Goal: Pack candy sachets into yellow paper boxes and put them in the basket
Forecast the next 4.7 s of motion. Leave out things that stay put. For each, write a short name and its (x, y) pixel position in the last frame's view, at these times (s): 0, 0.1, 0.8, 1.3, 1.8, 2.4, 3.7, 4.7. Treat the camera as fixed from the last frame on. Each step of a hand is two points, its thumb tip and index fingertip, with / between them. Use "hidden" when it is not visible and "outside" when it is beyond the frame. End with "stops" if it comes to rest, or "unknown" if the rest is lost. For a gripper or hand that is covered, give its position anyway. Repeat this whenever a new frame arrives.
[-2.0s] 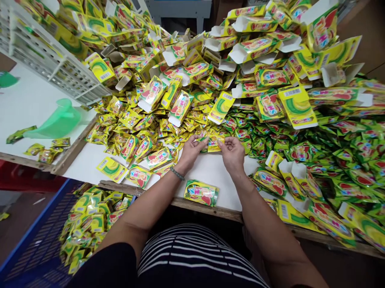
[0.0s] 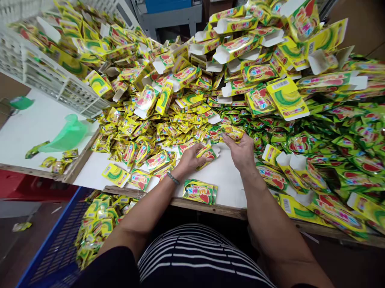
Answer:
bunch of candy sachets: (232, 133) (229, 135) (224, 141) (218, 142) (214, 143) hidden hidden hidden
left hand: (214, 159)/(208, 150) (210, 153)/(204, 147) (208, 152)/(203, 148) (211, 155)/(207, 148) (209, 155)/(206, 151) (208, 152)/(206, 145) (204, 145)/(199, 141) (203, 144)/(204, 140)
right hand: (221, 134)/(223, 131) (221, 135)/(222, 134) (218, 144)/(218, 142) (212, 144)/(218, 144) (209, 145)/(212, 145) (209, 142)/(206, 150) (209, 143)/(209, 144) (208, 143)/(203, 143)

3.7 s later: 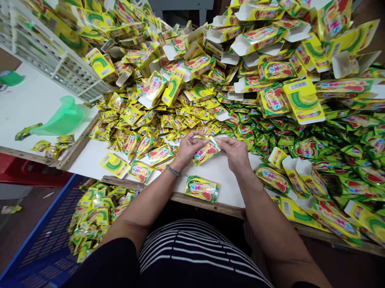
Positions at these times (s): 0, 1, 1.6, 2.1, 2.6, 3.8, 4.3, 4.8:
yellow candy box: (206, 151) (206, 150) (203, 150) (201, 153) (203, 191) stops
left hand: (211, 141)/(205, 136) (210, 140)/(210, 136) (207, 140)/(207, 136) (209, 140)/(205, 135) (214, 174)/(212, 171) (219, 150)/(212, 153) (213, 152)/(204, 155) (210, 142)/(206, 145)
right hand: (215, 140)/(214, 140) (215, 140)/(209, 139) (214, 143)/(209, 141) (209, 144)/(202, 137) (238, 148)/(239, 142) (219, 137)/(222, 141) (213, 143)/(218, 138) (214, 143)/(214, 142)

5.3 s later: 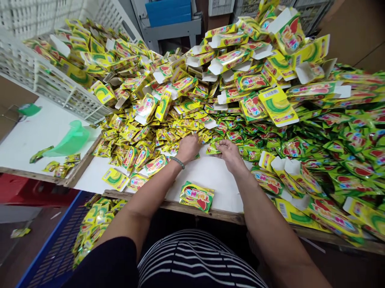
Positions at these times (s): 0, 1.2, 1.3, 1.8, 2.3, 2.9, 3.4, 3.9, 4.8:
yellow candy box: (186, 156) (186, 156) (186, 156) (186, 156) (188, 150) (192, 142) (195, 150) (198, 156) (195, 154)
bunch of candy sachets: (214, 149) (207, 154) (214, 149) (215, 148) (206, 149) (218, 142) (215, 146) (214, 149) hidden
left hand: (199, 145)/(196, 140) (206, 148)/(201, 149) (204, 148)/(202, 145) (196, 139)/(197, 139) (202, 147)/(200, 149) (191, 137)/(187, 134) (193, 148)/(192, 150) (202, 159)/(200, 154) (200, 151)/(198, 146)
right hand: (213, 143)/(218, 144) (206, 148)/(209, 148) (211, 145)/(213, 146) (213, 141)/(218, 143) (208, 145)/(213, 143) (220, 138)/(225, 138) (215, 141)/(219, 138) (210, 146)/(214, 143) (204, 147)/(201, 146)

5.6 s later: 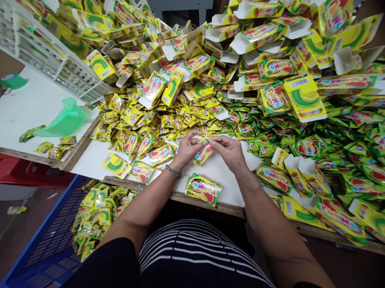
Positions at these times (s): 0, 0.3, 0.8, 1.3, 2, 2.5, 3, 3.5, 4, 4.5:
yellow candy box: hidden hidden hidden hidden (205, 212) (186, 213) hidden hidden hidden hidden
yellow candy box: (203, 190) (203, 190) (203, 190) (203, 190) (207, 208) (186, 207) hidden hidden hidden hidden
yellow candy box: (203, 153) (206, 151) (202, 151) (203, 152) (209, 198) (184, 194) hidden hidden hidden hidden
yellow candy box: (172, 173) (172, 173) (172, 173) (172, 173) (172, 173) (172, 173) (172, 173) (177, 170) (193, 159) (197, 147)
yellow candy sachet: hidden hidden hidden hidden (208, 148) (204, 155) (203, 153) (206, 149) (206, 149) hidden
green candy sachet: hidden hidden hidden hidden hidden hidden hidden (241, 150) (224, 149) (214, 155)
left hand: (211, 143)/(203, 136) (212, 145)/(209, 137) (207, 140)/(205, 136) (210, 140)/(204, 133) (215, 215)/(209, 187) (186, 223)/(183, 186) unknown
right hand: (211, 141)/(210, 140) (213, 141)/(213, 141) (213, 143)/(206, 141) (217, 139)/(206, 139) (208, 151)/(208, 140) (202, 157)/(204, 148) (210, 148)/(208, 144) (239, 150)/(240, 145) (223, 141)/(227, 146) (209, 150)/(211, 147)

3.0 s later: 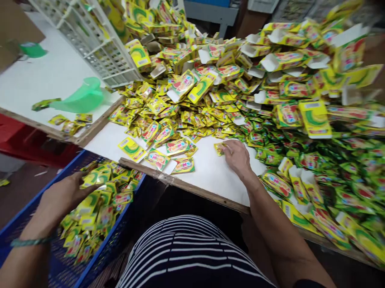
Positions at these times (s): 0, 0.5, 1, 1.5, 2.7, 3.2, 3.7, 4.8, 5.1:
yellow candy box: (183, 166) (189, 163) (205, 155) (212, 143) (209, 153) (203, 152) (204, 155) stops
green candy sachet: hidden (250, 154) (236, 149) (231, 152) (226, 147) (214, 139) (215, 144) hidden hidden
right hand: (225, 146)/(222, 142) (249, 153)/(250, 149) (238, 141)/(239, 148) (229, 145)/(227, 145) (223, 144)/(230, 143) (218, 145)/(223, 144) (223, 151)/(228, 148) (227, 149)/(214, 147) (229, 145)/(222, 144)

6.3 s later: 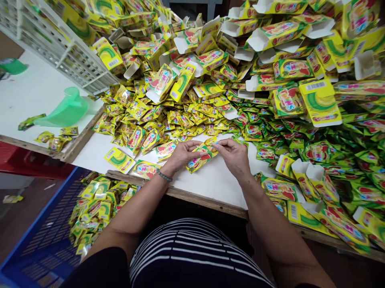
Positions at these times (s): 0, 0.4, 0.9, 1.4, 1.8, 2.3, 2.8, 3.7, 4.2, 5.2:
yellow candy box: (200, 158) (200, 155) (198, 156) (201, 159) (197, 159) (204, 173) (210, 189) stops
yellow candy box: (166, 150) (166, 150) (166, 150) (166, 150) (166, 150) (166, 150) (166, 150) (166, 150) (166, 150) (207, 144)
bunch of candy sachets: hidden hidden hidden hidden hidden hidden (225, 146) (214, 148) (214, 149) (226, 141)
left hand: (209, 155)/(206, 147) (207, 148)/(202, 138) (205, 147)/(198, 140) (207, 149)/(202, 143) (202, 146)/(199, 141) (213, 164)/(211, 154) (186, 147)/(187, 146) (212, 142)/(205, 143) (206, 148)/(198, 142) (205, 147)/(203, 140)
right hand: (213, 145)/(215, 147) (211, 143)/(206, 146) (207, 148)/(206, 140) (210, 148)/(210, 148) (207, 152)/(202, 147) (220, 144)/(215, 146) (223, 146)/(220, 144) (217, 144)/(220, 142) (213, 145)/(215, 144) (224, 138)/(224, 136)

